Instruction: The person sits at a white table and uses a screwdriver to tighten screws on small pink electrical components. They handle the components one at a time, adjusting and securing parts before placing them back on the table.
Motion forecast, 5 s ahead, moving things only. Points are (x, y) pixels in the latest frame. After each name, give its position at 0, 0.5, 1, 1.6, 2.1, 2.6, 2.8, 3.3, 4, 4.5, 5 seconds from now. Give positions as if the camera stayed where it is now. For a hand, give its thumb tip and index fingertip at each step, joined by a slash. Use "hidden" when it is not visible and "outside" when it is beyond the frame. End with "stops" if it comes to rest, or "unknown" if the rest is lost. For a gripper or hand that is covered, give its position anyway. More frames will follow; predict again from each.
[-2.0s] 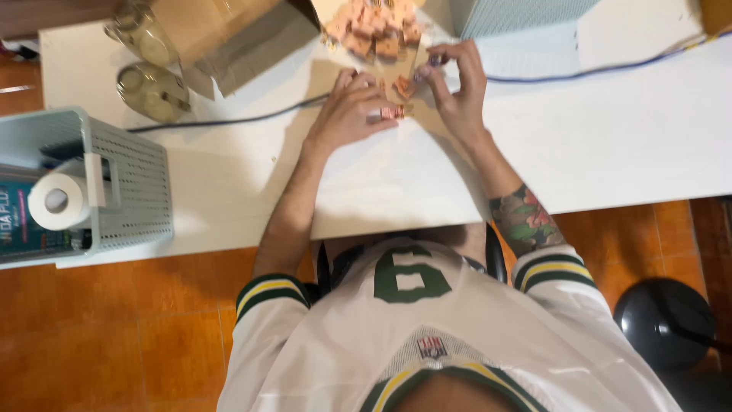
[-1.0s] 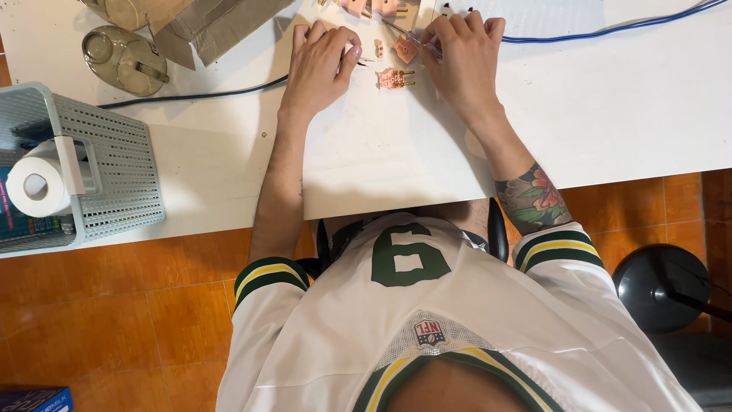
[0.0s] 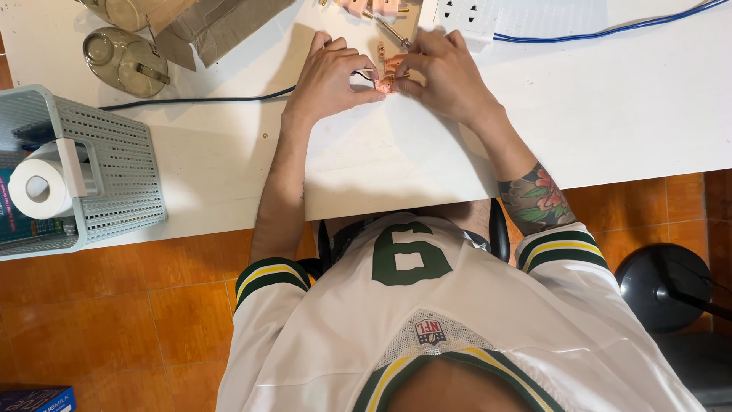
left hand: (388, 97)/(374, 83) (383, 98)/(374, 81) (381, 100)/(370, 82) (381, 99)/(370, 83) (377, 100)/(371, 86) (378, 105)/(377, 74) (383, 107)/(372, 70) (375, 70)/(368, 85) (381, 90)/(381, 72) (376, 66)/(381, 71) (378, 69)/(380, 76)
right hand: (392, 87)/(398, 77) (393, 93)/(390, 80) (396, 82)/(399, 70) (400, 77)/(402, 70) (398, 82)/(406, 76) (398, 76)/(405, 71) (397, 71)/(404, 65) (390, 69)/(395, 62) stops

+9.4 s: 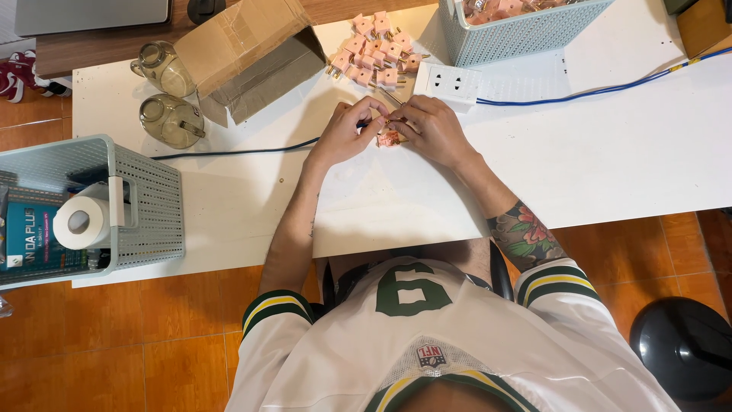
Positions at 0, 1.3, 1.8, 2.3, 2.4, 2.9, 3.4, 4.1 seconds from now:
left hand: (381, 122)/(386, 115) (379, 120)/(392, 113) (378, 118)/(380, 129) (391, 141)/(387, 127) (385, 157)/(384, 126) (374, 148)/(379, 130) (374, 142)/(379, 127) (380, 147)/(387, 136)

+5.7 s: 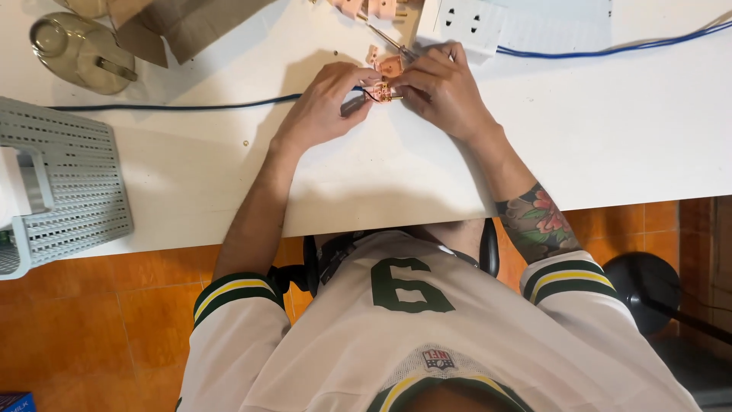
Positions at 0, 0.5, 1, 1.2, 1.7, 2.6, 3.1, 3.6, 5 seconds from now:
dark blue electrical cable: (181, 106) (184, 113) (186, 118) (184, 119) (180, 119) (184, 123) (184, 121) (179, 118) (178, 118)
left hand: (369, 104)/(377, 81) (370, 108)/(374, 89) (363, 104)/(370, 82) (358, 105)/(366, 90) (361, 108)/(369, 91) (370, 88)/(378, 87) (370, 88)/(372, 86) (362, 114)/(363, 85) (360, 109)/(362, 92)
right hand: (395, 87)/(394, 83) (401, 84)/(396, 83) (392, 95)/(395, 82) (399, 84)/(393, 82) (383, 77)/(385, 75) (375, 84)/(372, 80) (376, 89)/(374, 78) (377, 89)/(377, 84) (376, 94)/(384, 88)

